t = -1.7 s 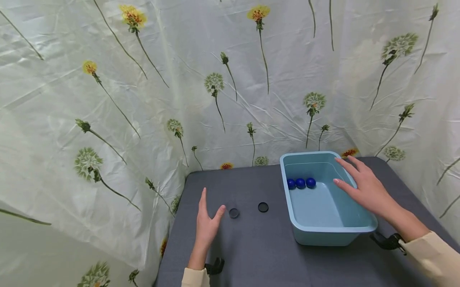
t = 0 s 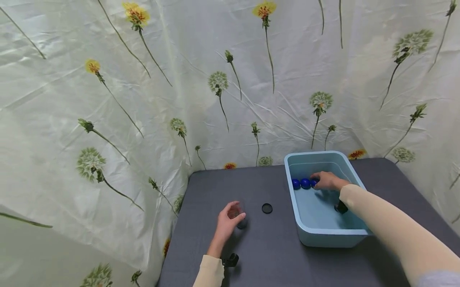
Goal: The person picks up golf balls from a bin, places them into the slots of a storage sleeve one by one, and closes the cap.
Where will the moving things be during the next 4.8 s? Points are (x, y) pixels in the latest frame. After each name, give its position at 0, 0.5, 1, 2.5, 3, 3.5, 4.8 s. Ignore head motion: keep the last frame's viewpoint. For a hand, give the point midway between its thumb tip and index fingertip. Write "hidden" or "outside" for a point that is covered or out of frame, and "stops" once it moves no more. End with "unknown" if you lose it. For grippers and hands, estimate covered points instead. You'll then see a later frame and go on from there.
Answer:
clear plastic storage sleeve: (240, 214) (244, 219) (245, 215) (256, 221) (261, 225) (264, 226) (259, 225)
blue golf ball: (315, 183) (320, 193) (314, 191) (296, 203) (284, 214) (283, 217) (251, 233)
left hand: (240, 210) (245, 214) (246, 212) (259, 218) (266, 226) (268, 228) (262, 224)
right hand: (313, 184) (318, 195) (310, 193) (291, 203) (280, 214) (278, 217) (296, 174)

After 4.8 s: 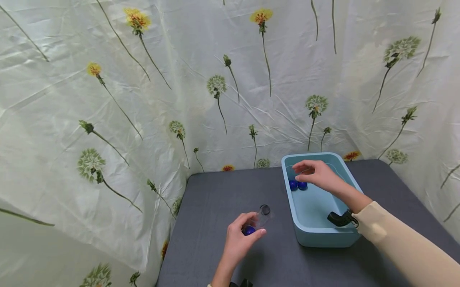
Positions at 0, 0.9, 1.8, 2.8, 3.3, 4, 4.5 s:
blue golf ball: (303, 185) (303, 185) (303, 188) (302, 193) (304, 187) (304, 188) (288, 200)
right hand: (293, 174) (302, 183) (302, 190) (301, 196) (301, 190) (299, 188) (285, 202)

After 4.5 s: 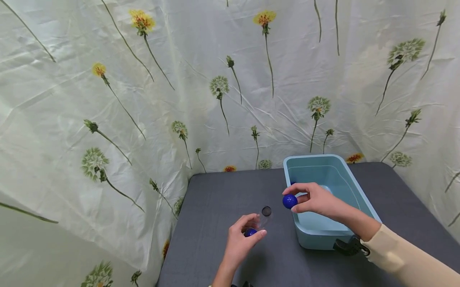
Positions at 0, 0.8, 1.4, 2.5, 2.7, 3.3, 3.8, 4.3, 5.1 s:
blue golf ball: (290, 201) (275, 213) (255, 227) (251, 225) (251, 225) (250, 226) (252, 226) (254, 227) (257, 228)
blue golf ball: (294, 183) (294, 183) (294, 183) (295, 187) (297, 191) (299, 196) (301, 189) (303, 184) (289, 198)
right hand: (287, 204) (272, 214) (289, 180) (293, 188) (295, 192) (297, 199) (298, 193) (298, 186) (285, 201)

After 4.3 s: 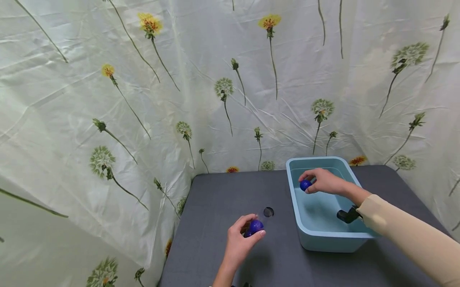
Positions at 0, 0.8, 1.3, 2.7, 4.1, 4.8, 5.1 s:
clear plastic storage sleeve: (257, 225) (261, 226) (263, 228) (243, 228) (239, 229) (241, 230) (243, 231)
blue golf ball: (248, 234) (251, 234) (253, 235) (238, 237) (233, 238) (236, 239) (238, 239)
blue golf ball: (257, 226) (259, 227) (261, 229) (242, 229) (238, 231) (240, 231) (242, 232)
blue golf ball: (305, 185) (292, 198) (279, 209) (246, 221) (241, 223) (243, 223) (245, 224)
left hand: (259, 225) (262, 225) (264, 227) (244, 228) (240, 228) (242, 229) (244, 230)
right hand: (301, 188) (287, 201) (274, 212) (253, 212) (264, 207) (266, 217) (267, 220)

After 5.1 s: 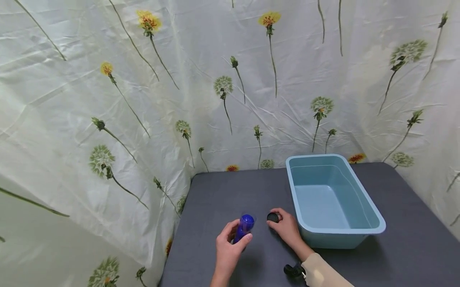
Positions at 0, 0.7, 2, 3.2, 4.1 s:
clear plastic storage sleeve: (244, 229) (246, 231) (257, 235) (261, 238) (253, 227)
black round cap: (273, 218) (264, 222) (271, 227) (274, 227) (263, 218)
blue golf ball: (239, 238) (241, 238) (249, 241) (255, 244) (248, 234)
blue golf ball: (243, 230) (246, 232) (255, 237) (259, 239) (252, 228)
blue golf ball: (247, 222) (251, 224) (262, 231) (265, 233) (256, 223)
left hand: (245, 228) (248, 230) (260, 236) (264, 240) (256, 229)
right hand: (267, 218) (257, 224) (262, 231) (263, 235) (263, 223)

